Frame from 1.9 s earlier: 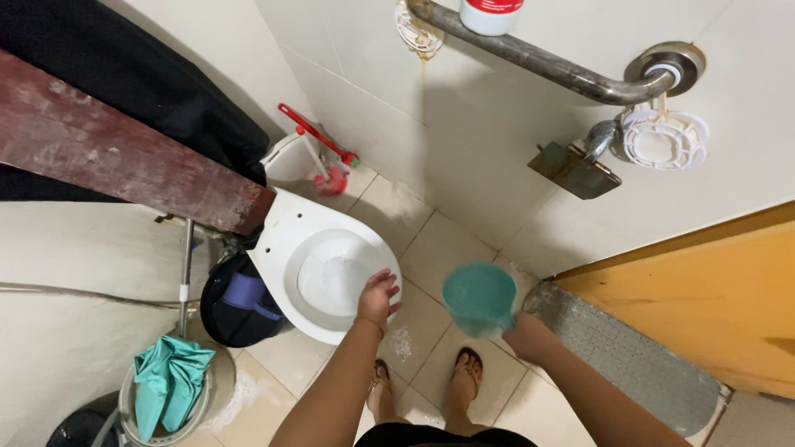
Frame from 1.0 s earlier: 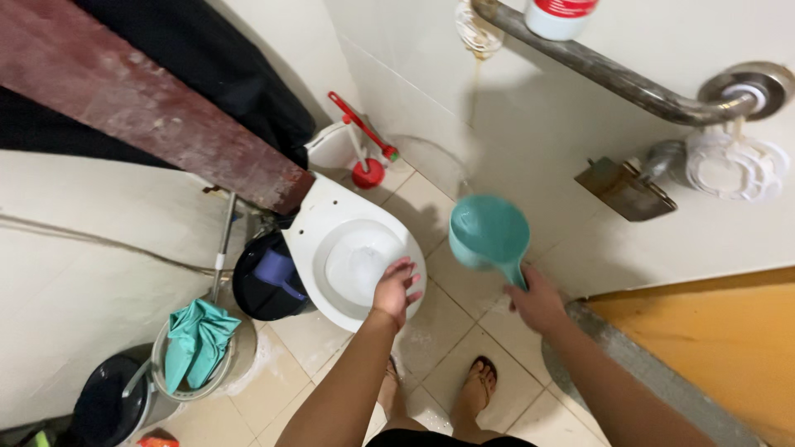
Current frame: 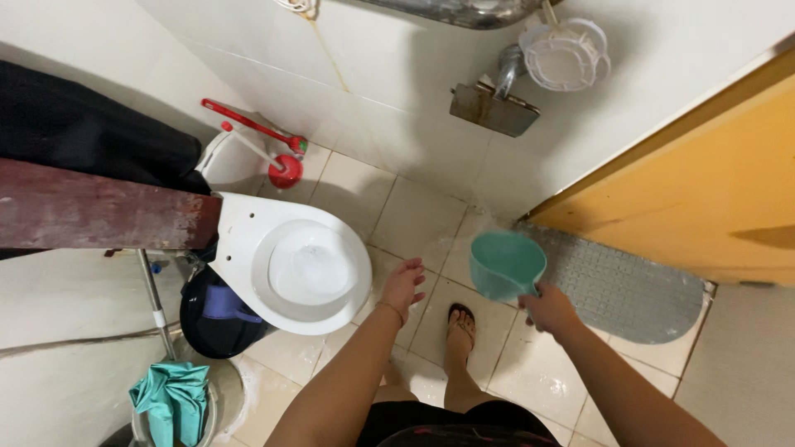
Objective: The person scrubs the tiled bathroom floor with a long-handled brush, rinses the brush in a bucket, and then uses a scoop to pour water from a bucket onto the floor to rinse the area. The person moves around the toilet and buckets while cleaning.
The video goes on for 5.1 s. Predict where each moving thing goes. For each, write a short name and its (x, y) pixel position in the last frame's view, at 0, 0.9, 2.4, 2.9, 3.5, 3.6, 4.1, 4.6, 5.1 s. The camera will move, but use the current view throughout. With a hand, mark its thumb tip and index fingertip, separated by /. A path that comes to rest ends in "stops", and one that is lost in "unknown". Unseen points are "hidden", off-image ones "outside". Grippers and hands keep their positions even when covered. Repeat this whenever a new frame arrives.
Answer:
teal plastic water scoop: (507, 264) (521, 301) (347, 409) outside outside outside outside outside outside
left hand: (418, 269)/(421, 261) (434, 277)/(435, 270) outside outside outside outside outside outside outside
right hand: (522, 298)/(524, 297) (536, 330)/(540, 325) (390, 420)/(403, 409) outside outside outside outside outside outside

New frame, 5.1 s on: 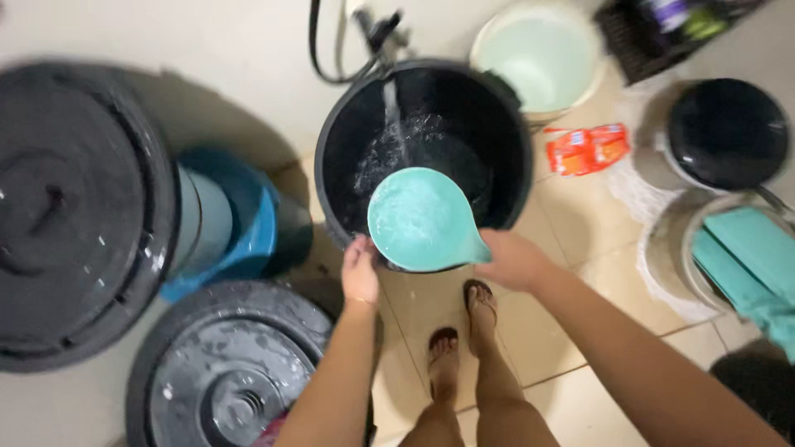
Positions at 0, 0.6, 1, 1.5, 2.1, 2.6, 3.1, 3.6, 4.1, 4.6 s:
teal plastic water scoop: (422, 220) outside outside outside outside outside outside outside outside outside
left hand: (376, 245)/(371, 234) (548, 391)/(541, 394) outside outside outside outside outside outside outside outside
right hand: (477, 269)/(476, 246) outside outside outside outside outside outside outside outside outside

